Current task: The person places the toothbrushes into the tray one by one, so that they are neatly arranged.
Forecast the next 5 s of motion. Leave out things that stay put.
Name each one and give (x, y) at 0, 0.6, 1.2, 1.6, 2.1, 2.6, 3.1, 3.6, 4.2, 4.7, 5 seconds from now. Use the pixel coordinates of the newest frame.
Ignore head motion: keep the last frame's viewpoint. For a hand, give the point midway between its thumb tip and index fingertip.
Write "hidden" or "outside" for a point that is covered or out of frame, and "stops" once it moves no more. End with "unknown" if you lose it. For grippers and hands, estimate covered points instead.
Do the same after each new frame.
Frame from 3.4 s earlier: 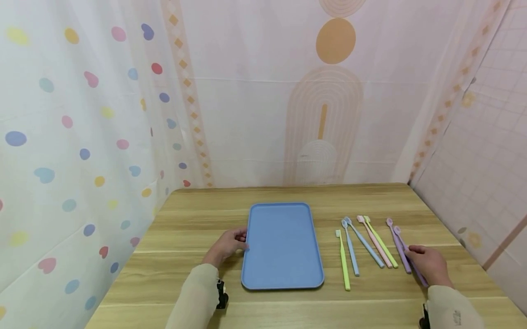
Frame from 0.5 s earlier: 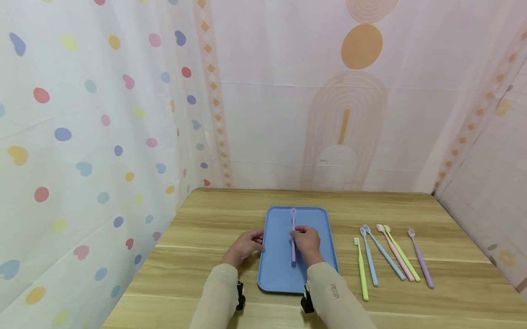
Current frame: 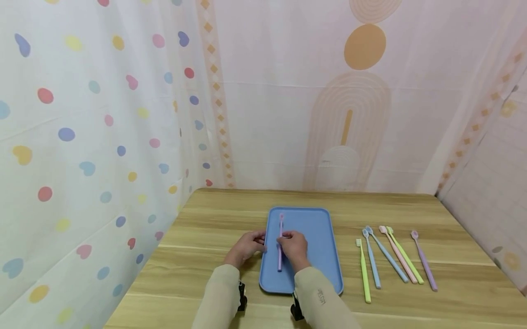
right hand: (268, 236) (262, 240) (261, 239) (266, 236) (280, 229) (303, 219) (340, 210) (378, 215) (407, 227) (410, 244) (409, 252)

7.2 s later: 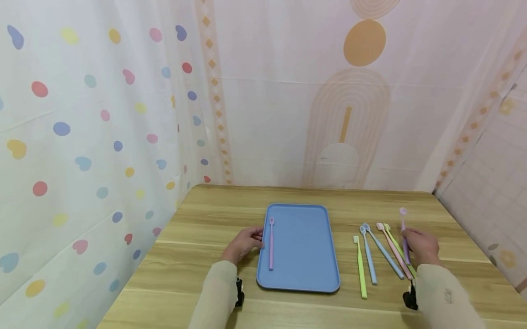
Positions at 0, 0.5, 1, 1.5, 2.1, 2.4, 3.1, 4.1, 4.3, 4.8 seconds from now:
purple toothbrush: (405, 236) (373, 228) (346, 226) (330, 228) (304, 234) (295, 238) (281, 241) stops
right hand: (390, 232) (358, 224) (331, 222) (315, 224) (291, 230) (281, 233) (268, 235) (267, 237) (272, 231) (321, 214)

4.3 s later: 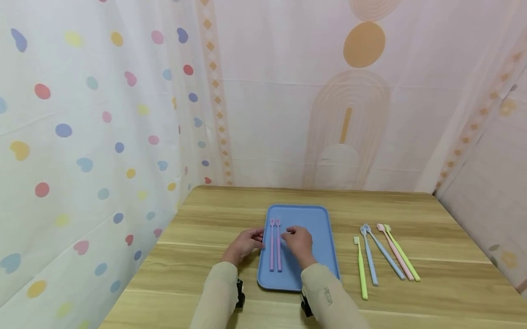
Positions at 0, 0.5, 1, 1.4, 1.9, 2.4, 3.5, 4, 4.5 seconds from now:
lime green toothbrush: (402, 252) (402, 252) (402, 252) (402, 252) (402, 252) (402, 250) (409, 244) (402, 232) (378, 225)
right hand: (273, 231) (321, 215) (381, 220) (395, 237) (391, 242) (385, 243) (397, 240) (390, 228) (364, 221)

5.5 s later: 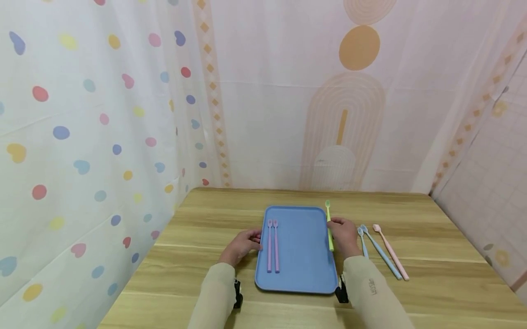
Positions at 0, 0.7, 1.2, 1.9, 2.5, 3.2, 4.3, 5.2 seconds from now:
lime green toothbrush: (329, 226) (312, 232) (302, 238) (290, 241) (285, 244) stops
right hand: (316, 221) (300, 228) (289, 232) (278, 236) (273, 238) (271, 240) (296, 220) (341, 214)

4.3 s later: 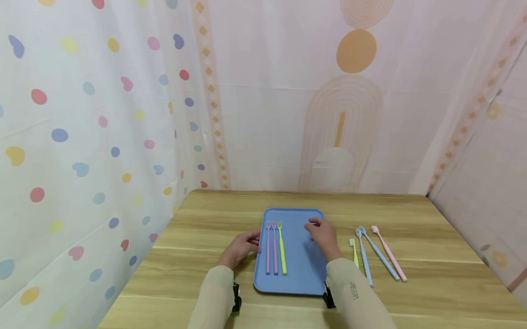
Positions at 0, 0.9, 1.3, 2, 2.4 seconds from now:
right hand: (295, 222) (339, 216) (366, 220) (376, 244) unknown

